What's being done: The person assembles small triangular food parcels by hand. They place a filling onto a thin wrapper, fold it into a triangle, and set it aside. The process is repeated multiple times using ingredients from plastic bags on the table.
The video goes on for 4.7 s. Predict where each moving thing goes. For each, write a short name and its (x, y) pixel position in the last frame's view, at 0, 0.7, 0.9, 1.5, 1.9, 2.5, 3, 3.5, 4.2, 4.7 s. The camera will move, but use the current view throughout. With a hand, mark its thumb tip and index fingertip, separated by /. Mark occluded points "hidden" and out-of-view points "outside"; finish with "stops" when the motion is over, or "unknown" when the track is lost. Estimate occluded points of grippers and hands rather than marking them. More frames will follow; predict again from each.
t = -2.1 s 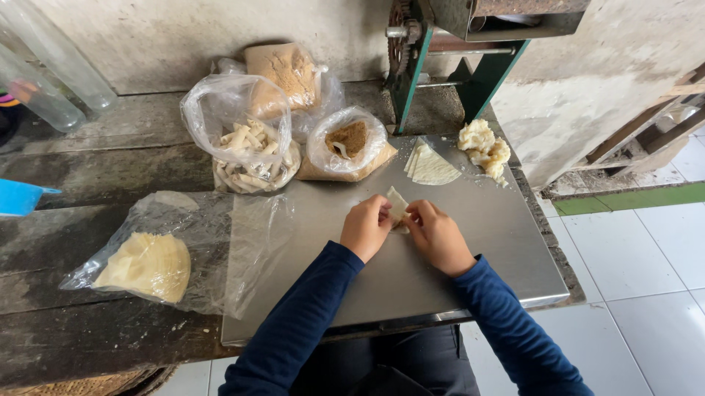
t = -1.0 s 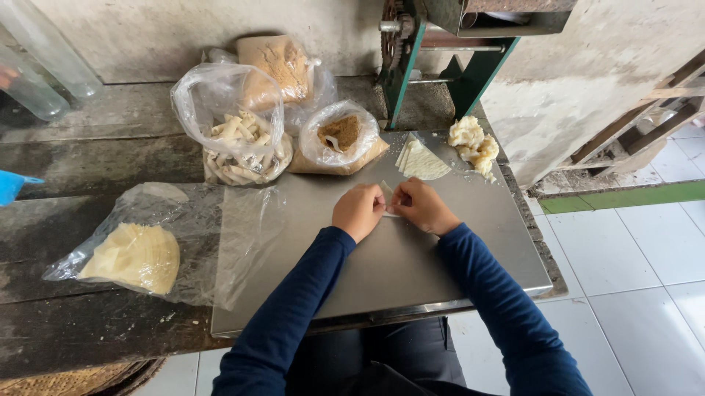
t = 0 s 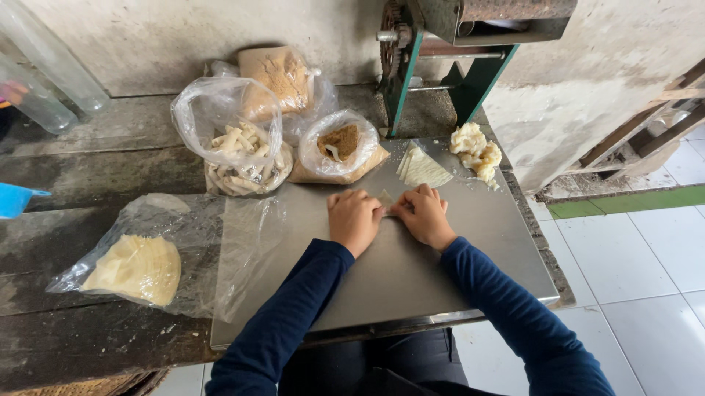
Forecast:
thin pastry wrapper (first parcel): (386, 207) (385, 215) (381, 205) (380, 178) (213, 133) stops
thin pastry wrapper (second parcel): (427, 169) (427, 169) (427, 169) (427, 169) (422, 165) (465, 144) (425, 157) (377, 209) (383, 212) (383, 212)
small plastic spoon: (332, 151) (332, 151) (332, 151) (332, 151) (332, 151) (332, 151) (332, 151) (332, 151) (327, 142) (339, 138)
left hand: (384, 210)/(378, 212) (381, 219)/(375, 217) (376, 195)/(369, 186) (373, 181)/(363, 181) (277, 129)/(260, 107) (419, 177)/(424, 172) (361, 192)/(366, 187) (372, 211)/(360, 206) (374, 208)/(367, 205) (371, 209)/(369, 203)
right hand: (392, 211)/(398, 208) (392, 219)/(400, 209) (386, 197)/(396, 184) (415, 190)/(420, 177) (423, 187)/(424, 180) (477, 132)/(473, 127) (424, 149)/(422, 146) (378, 200)/(376, 192) (327, 136)/(328, 131) (341, 138)/(340, 134)

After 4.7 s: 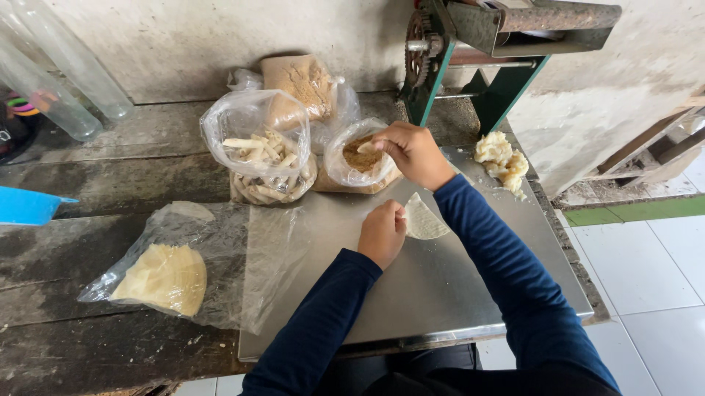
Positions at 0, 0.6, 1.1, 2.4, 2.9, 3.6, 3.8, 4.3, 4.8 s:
small plastic spoon: (369, 146) (374, 150) (379, 145) (438, 235) (373, 141) (359, 154) stops
left hand: (402, 219)/(400, 213) (401, 221)/(400, 214) (403, 224)/(399, 216) (405, 224)/(399, 215) (404, 226)/(402, 213) (418, 231)/(415, 230) stops
right hand: (376, 148)/(375, 143) (385, 133)/(383, 137) (411, 130)/(403, 132) (469, 253)/(462, 244) (398, 167)/(397, 144) (449, 230)/(455, 229) (447, 233)/(456, 231) (445, 232)/(449, 220) (450, 230)/(455, 229)

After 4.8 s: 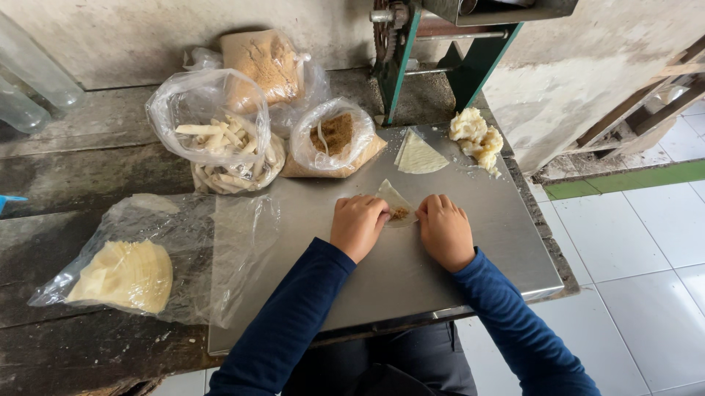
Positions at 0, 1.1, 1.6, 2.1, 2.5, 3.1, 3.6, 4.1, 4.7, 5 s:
thin pastry wrapper (second parcel): (395, 206) (388, 198) (389, 197) (388, 202) (386, 198) (389, 200) (391, 201) (395, 185) (239, 106) hidden
left hand: (388, 214)/(385, 215) (387, 227)/(381, 217) (387, 214)/(381, 210) (391, 216)/(379, 212) (386, 205)/(377, 203) (387, 201)/(380, 200) (382, 199)/(376, 196) (394, 184)/(388, 182) (229, 117)/(227, 114) (344, 159)/(351, 147)
right hand: (419, 212)/(424, 210) (395, 218)/(393, 208) (395, 212)/(395, 210) (398, 220)/(402, 209) (394, 204)/(402, 200) (398, 199)/(398, 194) (398, 200)/(403, 194) (413, 156)/(418, 152) (408, 173)/(413, 165) (409, 168)/(409, 163)

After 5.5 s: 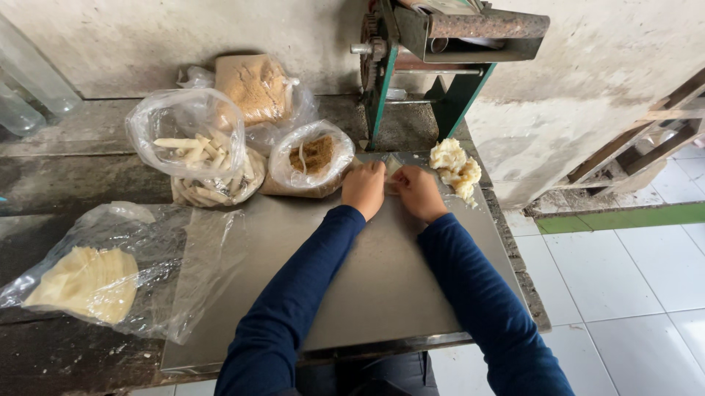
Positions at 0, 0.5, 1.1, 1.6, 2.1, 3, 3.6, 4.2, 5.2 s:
thin pastry wrapper (third parcel): (393, 171) (386, 177) (355, 223) stops
small plastic spoon: (302, 156) (302, 156) (302, 156) (292, 157) (304, 154) (352, 172) (369, 225) (386, 229) (300, 160)
left hand: (379, 181)/(380, 175) (346, 201)/(355, 190) (336, 221)/(332, 218) (339, 226)/(330, 220) (335, 224)/(332, 215) (335, 227)/(333, 215) (337, 230)/(335, 216) (339, 228)/(337, 216) (346, 227)/(345, 227)
right hand: (395, 184)/(396, 176) (390, 173)/(389, 168) (331, 172)/(330, 164) (287, 156)/(285, 149) (302, 149)/(302, 144) (379, 163)/(370, 164) (388, 231)/(382, 224) (400, 242)/(392, 234) (382, 233)/(388, 229)

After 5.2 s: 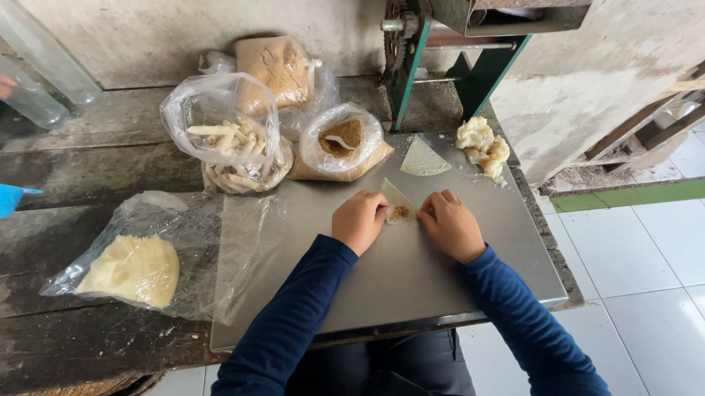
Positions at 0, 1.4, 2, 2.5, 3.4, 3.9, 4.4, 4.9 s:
thin pastry wrapper (third parcel): (398, 205) (396, 203) (391, 198) (392, 199) (389, 196) stops
left hand: (386, 208)/(385, 209) (389, 212)/(386, 211) (391, 225)/(385, 214) (389, 211)/(383, 213) (388, 204)/(379, 204) (387, 197)/(381, 197) (385, 194)/(381, 196) (379, 189)/(371, 177)
right hand: (421, 215)/(427, 210) (409, 210)/(417, 205) (397, 217)/(396, 204) (397, 215)/(392, 207) (395, 200)/(402, 200) (396, 199)/(401, 194) (393, 195)/(393, 191) (390, 188)/(397, 179)

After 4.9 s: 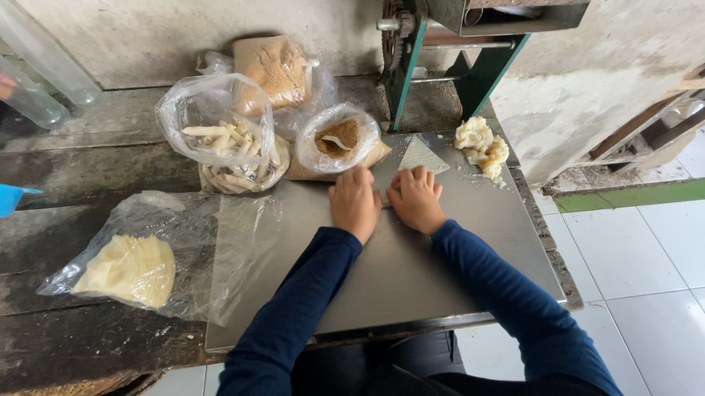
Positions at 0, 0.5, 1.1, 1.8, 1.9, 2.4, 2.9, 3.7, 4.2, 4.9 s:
thin pastry wrapper (fourth parcel): (421, 156) (421, 156) (418, 156) (413, 156) (412, 153) (424, 139) (387, 207) stops
small plastic spoon: (335, 141) (335, 141) (335, 141) (335, 141) (335, 141) (335, 141) (335, 141) (325, 136) (329, 123) hidden
left hand: (376, 193)/(369, 182) (383, 188)/(375, 189) (276, 131)/(259, 115) (376, 198)/(372, 192) (377, 199)/(373, 193) (372, 195)/(371, 193) (374, 206)/(370, 199) (372, 206)/(365, 206) (373, 208)/(370, 207) (371, 211)/(371, 206)
right hand: (388, 192)/(396, 184) (404, 179)/(411, 169) (420, 158)/(422, 158) (410, 171)/(416, 162) (412, 159)/(415, 156) (423, 135)/(424, 133) (382, 162)/(386, 148) (326, 123)/(331, 120) (338, 108)/(339, 106) (338, 118)/(344, 118)

